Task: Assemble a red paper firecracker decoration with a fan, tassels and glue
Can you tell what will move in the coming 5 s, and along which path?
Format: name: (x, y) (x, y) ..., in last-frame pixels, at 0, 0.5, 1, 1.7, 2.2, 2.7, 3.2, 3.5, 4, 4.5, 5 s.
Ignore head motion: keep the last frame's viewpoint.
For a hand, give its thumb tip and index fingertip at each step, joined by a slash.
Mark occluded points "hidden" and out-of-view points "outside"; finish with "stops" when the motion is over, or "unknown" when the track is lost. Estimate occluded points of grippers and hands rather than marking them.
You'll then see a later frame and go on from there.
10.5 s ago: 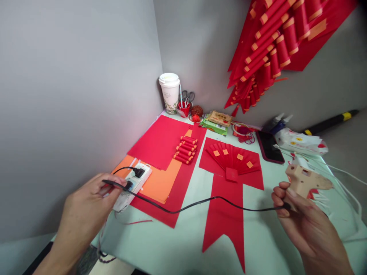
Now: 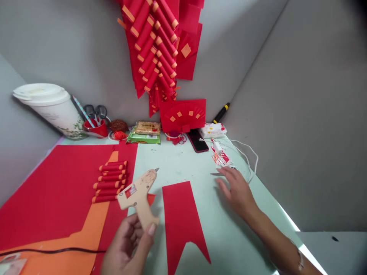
beige hot glue gun: hidden (179, 202) (193, 197) (196, 202) (197, 209) (192, 210) (192, 208) stops
red paper firecracker tube with orange ends: (104, 199) (104, 199) (111, 201) (134, 205) (152, 205) (158, 207) (160, 204) stops
right hand: (218, 182)/(212, 170) (167, 228)/(171, 199) (185, 217)/(179, 196) (187, 225)/(177, 202) (190, 226)/(179, 213) (185, 227)/(176, 231) (185, 223)/(177, 230) (185, 222)/(178, 229) (184, 223)/(178, 231) (184, 223)/(179, 236) (183, 225)/(180, 244)

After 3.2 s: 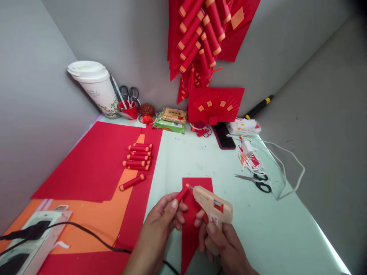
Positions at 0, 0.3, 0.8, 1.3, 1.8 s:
right hand: (207, 221)/(196, 223) (207, 219)/(196, 222) (205, 219)/(196, 224) (206, 220)/(196, 229) (204, 222)/(197, 238)

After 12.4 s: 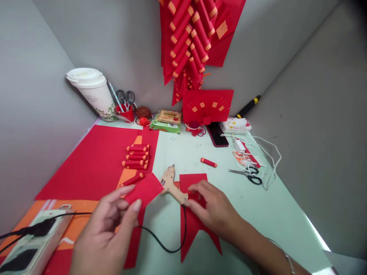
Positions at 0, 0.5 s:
beige hot glue gun: (170, 183) (186, 173)
right hand: (188, 203)/(188, 195) (194, 192)/(194, 185)

